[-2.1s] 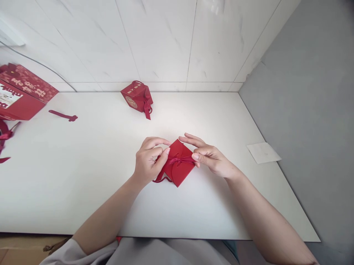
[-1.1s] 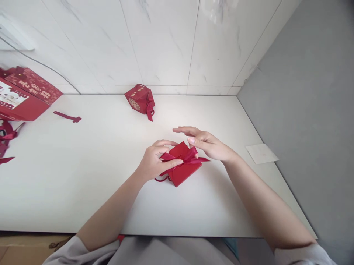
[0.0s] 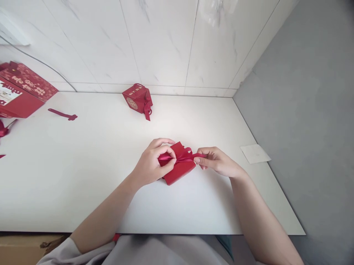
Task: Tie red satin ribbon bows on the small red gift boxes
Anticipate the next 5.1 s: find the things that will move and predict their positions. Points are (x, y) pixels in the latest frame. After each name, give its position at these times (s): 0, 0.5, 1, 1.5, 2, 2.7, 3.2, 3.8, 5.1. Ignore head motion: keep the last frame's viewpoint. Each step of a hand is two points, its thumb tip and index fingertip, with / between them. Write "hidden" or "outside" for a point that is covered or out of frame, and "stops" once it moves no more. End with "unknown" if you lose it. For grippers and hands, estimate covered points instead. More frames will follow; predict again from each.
small red gift box: (178, 164) (174, 156) (170, 157) (169, 152) (169, 155) (172, 150) (177, 155) (178, 156) (181, 159)
red satin ribbon: (180, 158) (174, 154) (170, 154) (173, 152) (172, 153) (173, 148) (179, 152) (180, 154) (182, 156)
left hand: (173, 159)/(175, 160) (170, 152)/(170, 153) (159, 149)/(159, 149) (163, 150)/(158, 156) (165, 153)/(155, 158) (173, 160)/(163, 157) (169, 162)/(156, 166) (172, 174)/(166, 188) (164, 166)/(153, 174)
right hand: (195, 158)/(201, 166) (183, 177)/(190, 189) (180, 170)/(179, 169) (165, 171)/(157, 170) (176, 172)/(171, 172) (191, 139)/(186, 142) (192, 151)/(192, 162) (191, 153)/(185, 159) (196, 144)/(203, 159)

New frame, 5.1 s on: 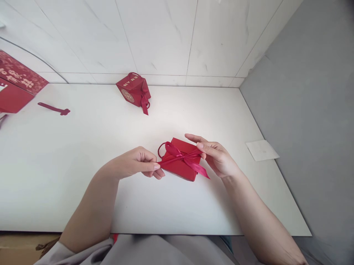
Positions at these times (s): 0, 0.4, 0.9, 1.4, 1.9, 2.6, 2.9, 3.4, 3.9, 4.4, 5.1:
small red gift box: (181, 160) (181, 160) (182, 161) (182, 161) (184, 162) (185, 164) (186, 164) (186, 161) (186, 163) stops
left hand: (161, 167)/(149, 176) (164, 162)/(152, 173) (166, 165)/(154, 173) (167, 164)/(153, 172) (168, 166)/(156, 175) (173, 164)/(165, 174) (173, 166)/(162, 176) (174, 169)/(160, 175) (174, 165)/(164, 175) (174, 170)/(160, 176) (171, 174)/(153, 177)
right hand: (198, 142)/(205, 159) (200, 141)/(196, 156) (197, 147)/(202, 162) (194, 156)/(193, 159) (196, 151)/(195, 159) (194, 149)/(196, 161) (196, 150)/(196, 161) (197, 145)/(198, 157) (192, 148)/(195, 160) (200, 141)/(205, 159) (201, 138)/(196, 149)

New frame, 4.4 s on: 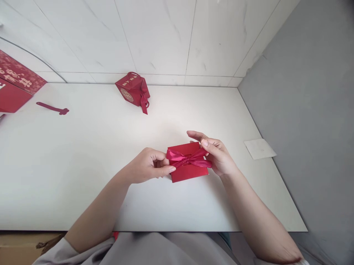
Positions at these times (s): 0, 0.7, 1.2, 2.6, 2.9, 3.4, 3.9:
small red gift box: (187, 163) (186, 163) (185, 162) (180, 162) (175, 164) stops
red satin ribbon: (186, 159) (185, 158) (185, 158) (180, 157) (175, 158) stops
left hand: (174, 168)/(160, 174) (171, 172)/(153, 175) (173, 158)/(173, 148) (168, 170)/(160, 174) (164, 156)/(154, 163) (166, 152)/(157, 163) (166, 148)/(156, 161)
right hand: (199, 140)/(204, 157) (200, 137)/(196, 147) (208, 142)/(206, 154) (194, 152)/(190, 157) (192, 156)/(190, 159) (193, 162)/(199, 171) (194, 170)/(212, 175)

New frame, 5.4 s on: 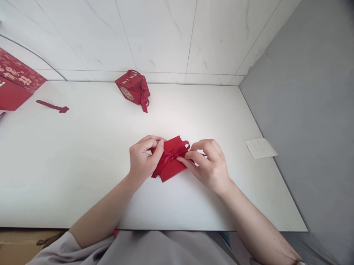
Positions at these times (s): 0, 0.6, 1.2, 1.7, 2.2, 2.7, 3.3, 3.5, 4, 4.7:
left hand: (162, 143)/(158, 157) (162, 143)/(157, 158) (162, 143)/(158, 158) (163, 143)/(157, 158) (163, 143)/(158, 157) (167, 149)/(157, 158) (168, 150)/(158, 158) (169, 149)/(159, 159) (169, 149)/(157, 158) (165, 148)/(154, 160)
right hand: (183, 156)/(187, 158) (181, 156)/(180, 156) (182, 156)/(178, 158) (186, 155)/(182, 157) (183, 156)/(181, 158) (187, 156)/(185, 157) (186, 159)/(185, 161) (187, 160)/(184, 163) (199, 150)/(200, 154) (199, 159)/(210, 173)

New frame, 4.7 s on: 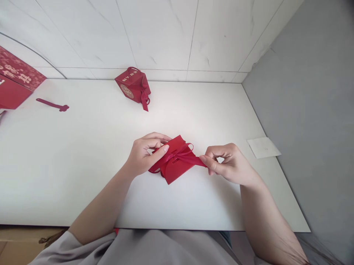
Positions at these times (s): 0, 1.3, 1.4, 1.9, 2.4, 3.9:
small red gift box: (176, 160) (179, 167) (179, 167) (179, 167) (181, 163) (180, 157)
red satin ribbon: (176, 155) (180, 163) (181, 163) (181, 163) (182, 159) (178, 152)
left hand: (166, 147)/(155, 159) (178, 168)/(163, 164) (178, 168)/(167, 160) (168, 182)/(158, 195) (170, 161)/(167, 180) (166, 154)/(161, 174)
right hand: (201, 158)/(212, 172) (198, 148)/(193, 158) (196, 151)/(191, 160) (191, 153)/(189, 163) (194, 151)/(192, 159) (191, 152)/(193, 163)

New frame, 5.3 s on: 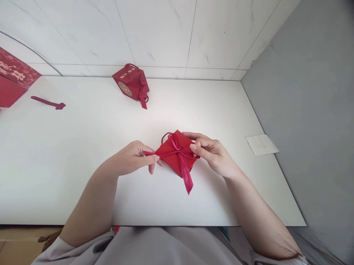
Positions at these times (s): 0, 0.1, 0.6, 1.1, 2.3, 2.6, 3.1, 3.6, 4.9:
small red gift box: (178, 155) (177, 156) (179, 155) (182, 158) (184, 160) (184, 160) (183, 163) (181, 162) (178, 153)
red satin ribbon: (179, 151) (178, 152) (179, 152) (183, 154) (186, 157) (185, 157) (186, 159) (183, 156) (179, 147)
left hand: (159, 159)/(152, 175) (160, 164)/(155, 178) (164, 153)/(158, 167) (163, 150)/(152, 164) (169, 166)/(159, 169) (174, 149)/(175, 142) (184, 158)/(181, 159) (180, 155)/(178, 156) (175, 173)/(178, 144)
right hand: (192, 145)/(197, 159) (193, 145)/(194, 159) (192, 149)/(192, 161) (194, 145)/(201, 159) (195, 142)/(203, 156) (192, 144)/(195, 156) (192, 147)/(201, 159) (196, 136)/(191, 149) (193, 167)/(188, 151)

